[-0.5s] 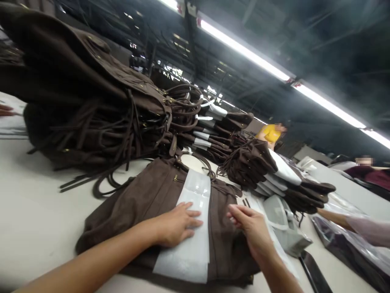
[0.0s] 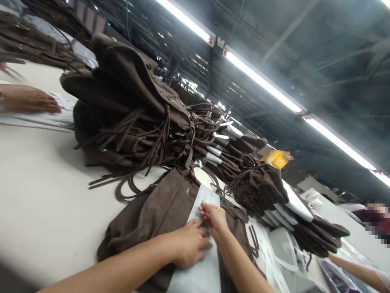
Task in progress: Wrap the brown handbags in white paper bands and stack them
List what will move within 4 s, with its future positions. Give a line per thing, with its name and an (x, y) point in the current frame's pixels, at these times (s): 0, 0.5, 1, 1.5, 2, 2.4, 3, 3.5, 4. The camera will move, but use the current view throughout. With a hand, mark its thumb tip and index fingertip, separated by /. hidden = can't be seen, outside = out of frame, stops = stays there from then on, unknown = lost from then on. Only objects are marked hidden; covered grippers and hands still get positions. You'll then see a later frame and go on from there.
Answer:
brown handbag with white paper band: (183, 232) (183, 232) (183, 232) (183, 232) (183, 232) (183, 232) (183, 232) (183, 232) (182, 211)
left hand: (206, 260)/(213, 253) (205, 259)/(212, 252) (205, 258)/(213, 251) (205, 259)/(213, 249) (205, 260)/(214, 253) (204, 260)/(210, 258) (206, 260)/(215, 252) (196, 263)/(211, 249) (250, 262)/(229, 261)

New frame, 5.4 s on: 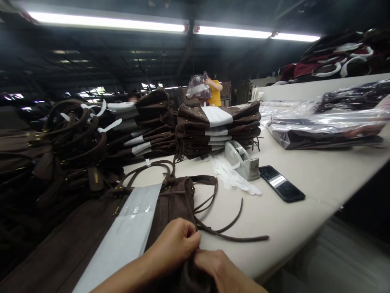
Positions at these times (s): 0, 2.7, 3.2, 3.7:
brown handbag with white paper band: (113, 240) (80, 247) (84, 267) outside
left hand: (201, 233)/(185, 244) outside unknown

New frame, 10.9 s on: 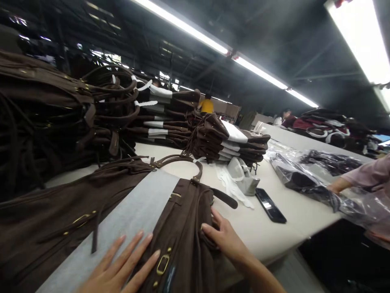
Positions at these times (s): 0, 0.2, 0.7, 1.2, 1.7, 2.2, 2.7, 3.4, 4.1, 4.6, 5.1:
brown handbag with white paper band: (119, 232) (129, 225) (138, 214) (163, 203) (154, 208) (140, 212) (128, 222) (130, 218) (125, 223) (162, 210) (86, 224)
left hand: (129, 275)/(158, 257) (146, 274)/(171, 236) (202, 221)/(199, 222) (221, 211)/(203, 218) (208, 216)/(202, 224) (209, 227)/(207, 235) (214, 262)/(208, 249) (203, 262)/(213, 237) (220, 258)/(219, 236) unknown
right hand: (204, 222)/(203, 205) (196, 199)/(193, 192) (223, 193)/(218, 190) (225, 246)/(213, 239) (200, 245)/(190, 231) (202, 218)/(195, 205) (204, 187)/(201, 185) (222, 209)/(216, 209) (204, 201)/(201, 208) (201, 203)/(197, 194) unknown

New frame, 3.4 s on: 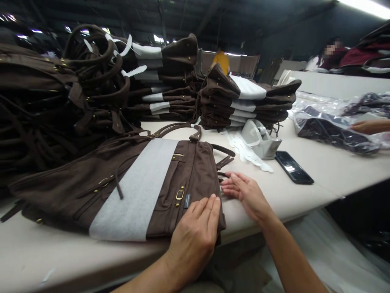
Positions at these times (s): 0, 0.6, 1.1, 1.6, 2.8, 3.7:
brown handbag with white paper band: (133, 189) (134, 193) (174, 179) (79, 197) (121, 177) (159, 177)
left hand: (211, 221)/(220, 201) (229, 217)/(228, 199) unknown
right hand: (229, 174)/(225, 175) (209, 168)/(208, 175) (210, 170)/(205, 163) unknown

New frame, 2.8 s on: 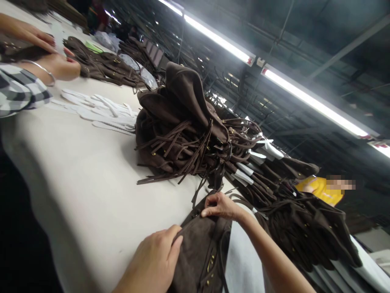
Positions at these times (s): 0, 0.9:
brown handbag with white paper band: (229, 252) (228, 267)
right hand: (201, 216)/(206, 213) (188, 199)/(192, 200)

